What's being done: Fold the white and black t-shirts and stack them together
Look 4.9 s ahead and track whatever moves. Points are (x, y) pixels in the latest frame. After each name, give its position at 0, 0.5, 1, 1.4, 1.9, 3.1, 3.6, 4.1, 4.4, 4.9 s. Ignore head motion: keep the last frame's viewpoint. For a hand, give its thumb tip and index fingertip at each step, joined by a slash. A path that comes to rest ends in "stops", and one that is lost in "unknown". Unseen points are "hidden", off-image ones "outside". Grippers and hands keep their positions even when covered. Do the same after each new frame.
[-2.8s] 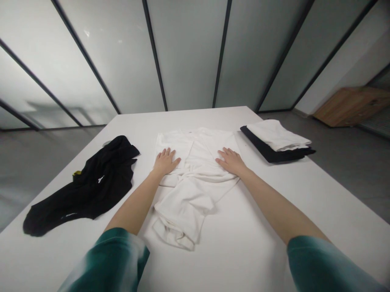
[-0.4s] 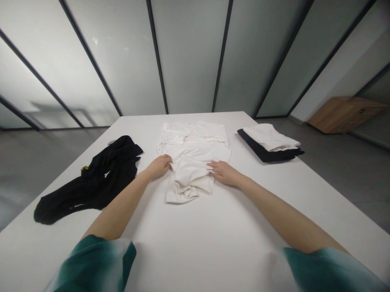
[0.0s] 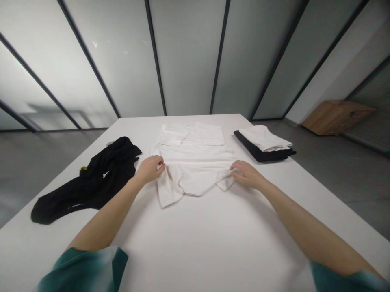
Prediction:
white t-shirt: (194, 159) (194, 158) (195, 153) (194, 154) (195, 153) (192, 154) (193, 154) (191, 155) (191, 143) (194, 146)
left hand: (163, 167)/(164, 167) (158, 175)/(161, 175) unknown
right hand: (231, 175)/(227, 173) (236, 174)/(232, 174) (238, 137)/(233, 136) (230, 161)/(235, 154) (244, 158)/(245, 161) (229, 146)/(232, 142) (227, 146)/(228, 143) (234, 132)/(232, 136) (220, 126)/(226, 117) (233, 159)/(238, 159)

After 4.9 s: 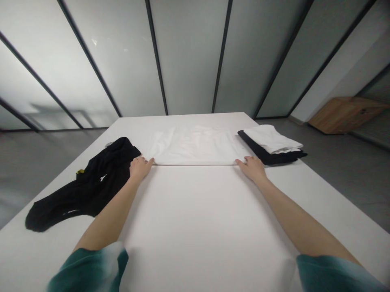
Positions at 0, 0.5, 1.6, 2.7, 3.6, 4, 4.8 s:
white t-shirt: (196, 147) (195, 147) (195, 150) (197, 172) (194, 170) (194, 169) (195, 173)
left hand: (152, 159)/(144, 160) (147, 158)/(146, 158) (141, 161)/(143, 161) (153, 149)/(150, 148) (150, 147)/(143, 140) (166, 155)/(162, 149) (153, 146)/(151, 145)
right hand: (236, 161)/(242, 161) (239, 156)/(241, 156) (244, 162)/(240, 161) (239, 151)/(239, 151) unknown

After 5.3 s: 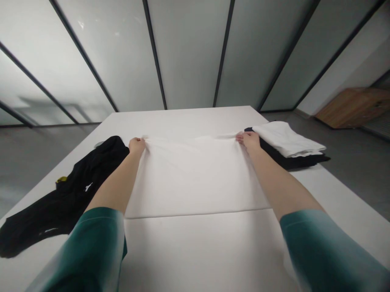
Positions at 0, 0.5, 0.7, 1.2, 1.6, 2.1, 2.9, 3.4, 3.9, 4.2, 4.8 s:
white t-shirt: (195, 173) (196, 171) (196, 171) (195, 171) (188, 163) (192, 174) (196, 175) (197, 179) (202, 124) (203, 130) (200, 161)
left hand: (142, 141)/(143, 141) (179, 159)/(175, 149) (165, 161)/(160, 152) (167, 167)/(166, 156) (168, 164)/(161, 155) (171, 173)/(166, 163) (182, 144)/(178, 141) (175, 132)/(173, 127) unknown
right hand: (241, 136)/(241, 133) (213, 158)/(213, 149) (232, 160)/(232, 152) (205, 201)/(205, 180) (212, 169)/(206, 160) (234, 179)/(230, 170) (229, 184)/(234, 187) (246, 174)/(253, 178) (258, 100)/(266, 101) (253, 138)/(255, 142) (241, 172)/(239, 168)

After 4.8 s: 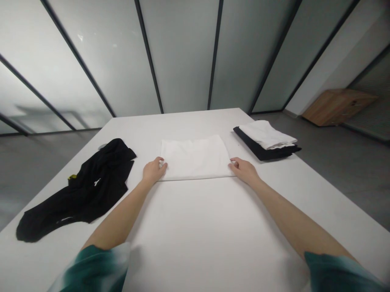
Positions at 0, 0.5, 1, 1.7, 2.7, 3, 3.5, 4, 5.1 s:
left hand: (165, 164)/(163, 161) (167, 164)/(164, 158) (171, 168)/(168, 157) (156, 160)/(154, 156) (182, 174)/(176, 159) (181, 174)/(179, 163) (174, 178)/(178, 176) (176, 175)/(175, 171) (185, 181)/(190, 176)
right hand: (231, 165)/(229, 163) (232, 165)/(231, 166) (230, 166)/(228, 161) (219, 172)/(217, 167) (222, 167)/(220, 160) (221, 173)/(216, 164) (222, 169)/(215, 167) (215, 180)/(209, 169) (216, 173)/(209, 170)

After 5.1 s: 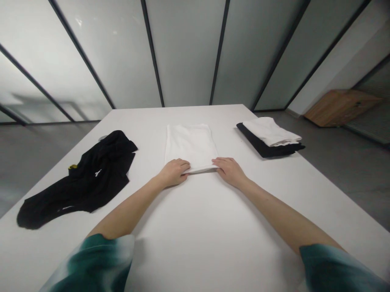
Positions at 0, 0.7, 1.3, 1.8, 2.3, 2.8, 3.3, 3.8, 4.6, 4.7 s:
left hand: (186, 175)/(191, 170) (175, 172)/(182, 163) (177, 149)/(177, 149) (172, 140)/(171, 137) (185, 155)/(183, 147) (184, 156)/(181, 148) (184, 156)/(181, 148) (184, 156)/(181, 148) (177, 151)/(171, 145) (177, 152)/(171, 145)
right hand: (218, 169)/(210, 165) (224, 170)/(217, 166) (217, 141)/(216, 139) (211, 139)/(207, 135) (203, 152)/(203, 145) (205, 155)/(204, 148) (205, 155)/(205, 148) (215, 147)/(214, 143) (210, 150)/(211, 147) (213, 146)/(211, 144)

